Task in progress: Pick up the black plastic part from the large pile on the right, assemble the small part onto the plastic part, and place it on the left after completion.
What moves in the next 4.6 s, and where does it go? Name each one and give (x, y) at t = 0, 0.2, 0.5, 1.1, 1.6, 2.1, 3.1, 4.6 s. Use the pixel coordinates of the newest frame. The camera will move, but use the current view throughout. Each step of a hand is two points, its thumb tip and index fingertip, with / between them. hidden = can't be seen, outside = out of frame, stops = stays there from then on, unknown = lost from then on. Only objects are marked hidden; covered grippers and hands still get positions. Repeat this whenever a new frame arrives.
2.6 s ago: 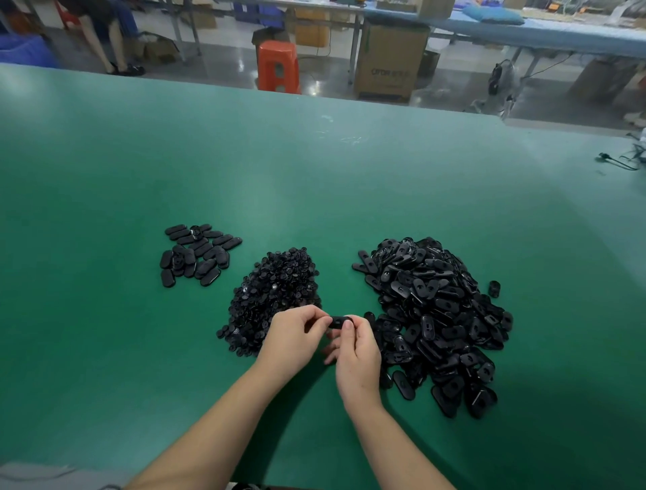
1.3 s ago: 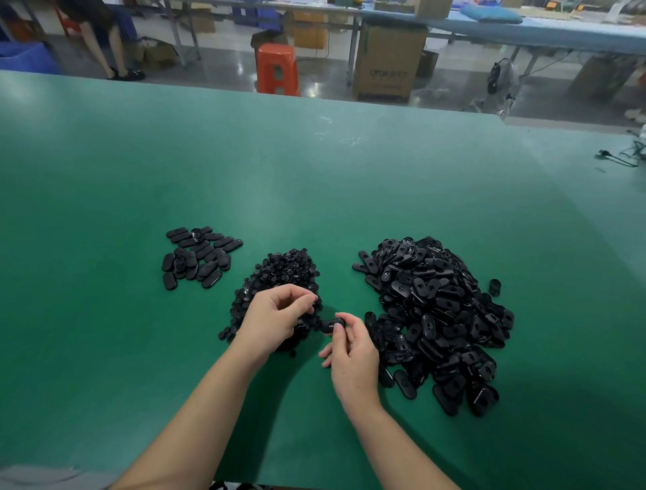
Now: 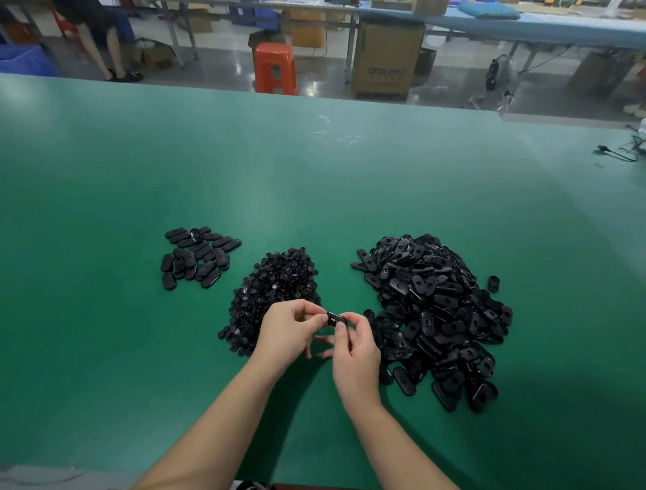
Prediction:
black oval plastic part: (336, 319) (336, 319) (337, 320) (337, 321) (335, 320) (339, 323) (342, 324) (323, 303)
left hand: (322, 316)/(323, 319) (324, 315)/(327, 319) (325, 317)/(332, 321) (329, 318)/(331, 321) (333, 320)/(325, 307) (329, 324)/(337, 318) (334, 329)/(338, 329) (313, 308)/(314, 313)

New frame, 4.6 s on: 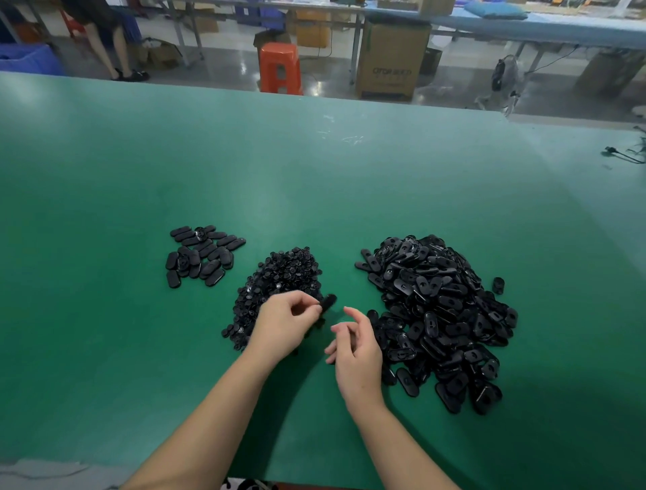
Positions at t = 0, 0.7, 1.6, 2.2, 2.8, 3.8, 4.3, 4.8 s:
black oval plastic part: (327, 303) (207, 253) hidden hidden hidden hidden hidden hidden
black oval plastic part: hidden hidden hidden (374, 309) (342, 318) (345, 317) (348, 312) (351, 315)
left hand: (317, 308)/(318, 312) (215, 259)/(211, 247) (367, 319)/(382, 305) (361, 305)/(376, 307) (337, 330)/(343, 316) (330, 325)/(334, 320) (336, 329)/(344, 315) (343, 333)/(348, 320)
right hand: (342, 327)/(340, 311) (335, 330)/(326, 330) (351, 339)/(332, 346) (331, 347)/(332, 352) (346, 323)/(346, 315) (348, 324)/(351, 324) (345, 325)/(343, 326) (351, 322)/(345, 312)

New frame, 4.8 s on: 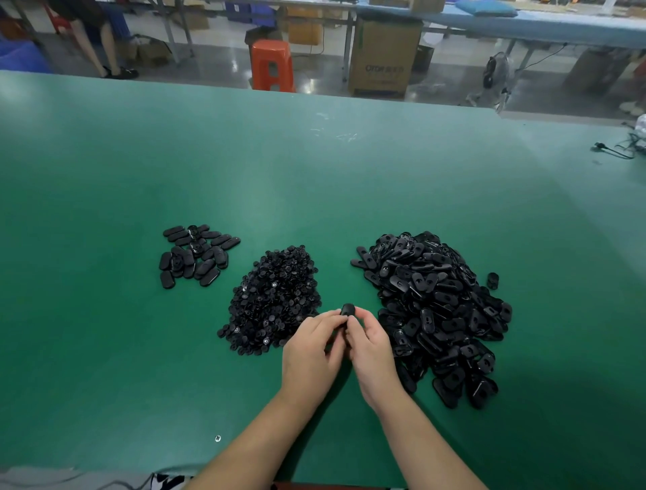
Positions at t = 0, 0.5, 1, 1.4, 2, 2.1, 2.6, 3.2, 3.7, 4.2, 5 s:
left hand: (340, 331)/(345, 318) (297, 296)/(311, 285) (273, 277)/(288, 276) (290, 340)/(298, 332) (318, 342)/(312, 335) (322, 339)/(317, 334) (323, 309)/(331, 309) (332, 312)/(331, 304) (334, 319)/(333, 318) (335, 317)/(335, 319) (340, 318)/(338, 320)
right hand: (348, 320)/(341, 310) (346, 319)/(341, 321) (347, 321)/(342, 324) (344, 321)/(340, 324) (347, 321)/(344, 319) (348, 321)/(345, 319) (347, 324)/(346, 318) (345, 322)/(346, 317) (347, 322)/(345, 322) (347, 322)/(343, 323) (344, 322)/(340, 306)

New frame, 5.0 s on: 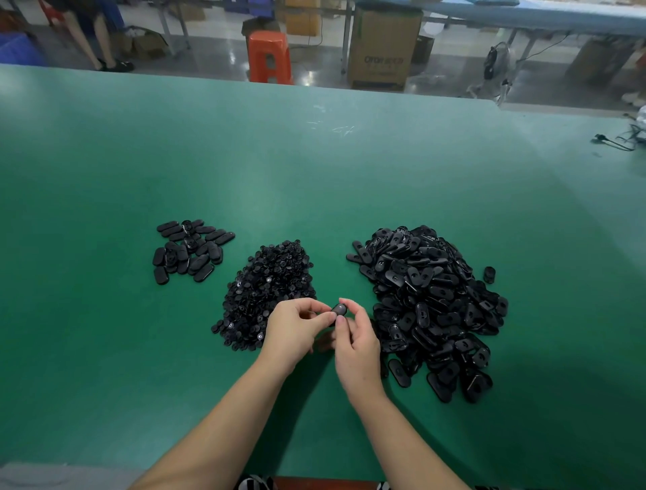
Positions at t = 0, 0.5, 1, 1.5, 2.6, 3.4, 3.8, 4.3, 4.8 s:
black oval plastic part: (338, 311) (343, 314) (343, 315) (343, 315) (345, 316) (344, 314) (247, 264) (199, 261) hidden
left hand: (334, 313)/(332, 315) (333, 315)/(338, 316) (333, 316)/(340, 315) (337, 318)/(342, 317) (330, 318)/(342, 314) (331, 313)/(338, 308) (241, 268)/(244, 261) (193, 268)/(193, 254) (215, 280)/(220, 274)
right hand: (338, 317)/(333, 301) (343, 319)/(340, 307) (341, 318)/(337, 309) (342, 318)/(338, 310) (339, 320)/(338, 313) (340, 319)/(337, 312) (329, 316)/(332, 310) (324, 319)/(325, 316) (312, 328)/(308, 330)

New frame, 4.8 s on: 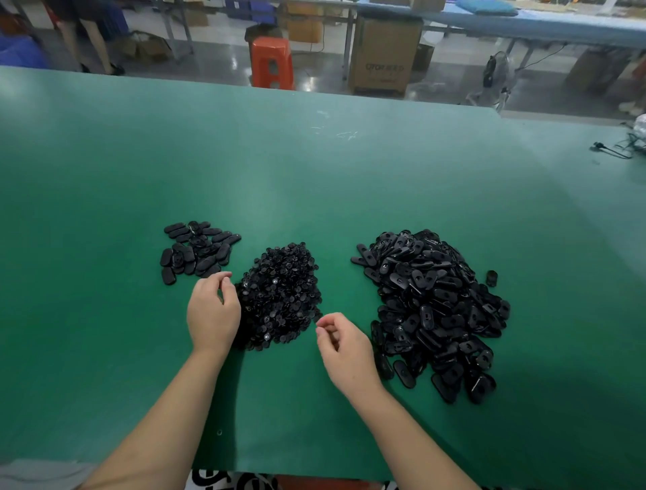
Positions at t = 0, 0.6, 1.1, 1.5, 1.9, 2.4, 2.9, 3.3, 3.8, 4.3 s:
black oval plastic part: hidden hidden hidden (364, 305) (333, 308) (331, 311) (328, 311) (327, 311) (328, 311) (333, 305)
small black round insert: hidden hidden hidden hidden hidden hidden hidden (257, 281) (296, 269) (313, 290)
left hand: (223, 281)/(227, 275) (222, 282)/(228, 277) (226, 283)/(231, 277) (232, 283)/(237, 277) (271, 302)/(266, 300) (270, 298)/(263, 294) (264, 293)/(260, 288) (248, 287)/(253, 279) (289, 271)/(296, 267) (305, 292)/(314, 282)
right hand: (319, 329)/(315, 331) (372, 323)/(376, 311) (375, 322)/(383, 314) (359, 305)/(358, 304) (338, 305)/(334, 293) (339, 309)/(331, 298) stops

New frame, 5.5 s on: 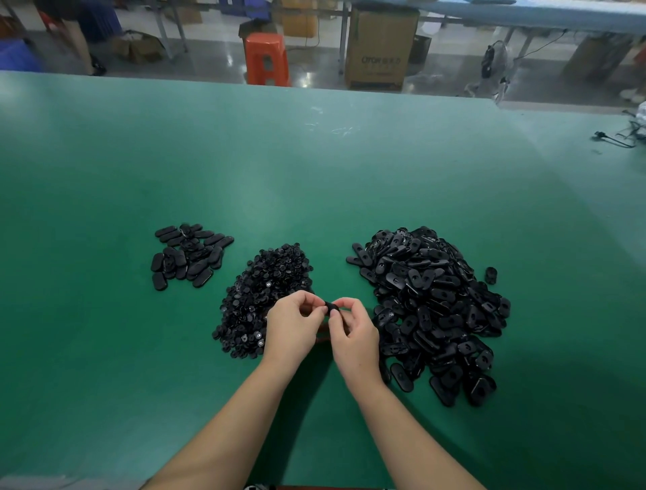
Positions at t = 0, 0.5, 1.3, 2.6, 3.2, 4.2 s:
black oval plastic part: (329, 307) (328, 306) (331, 308) (337, 309) (338, 309) (202, 262)
left hand: (322, 308)/(324, 309) (327, 309)/(324, 297) (322, 312)/(328, 308) (325, 312)/(330, 310) (324, 309)/(332, 309) (197, 268)/(199, 268)

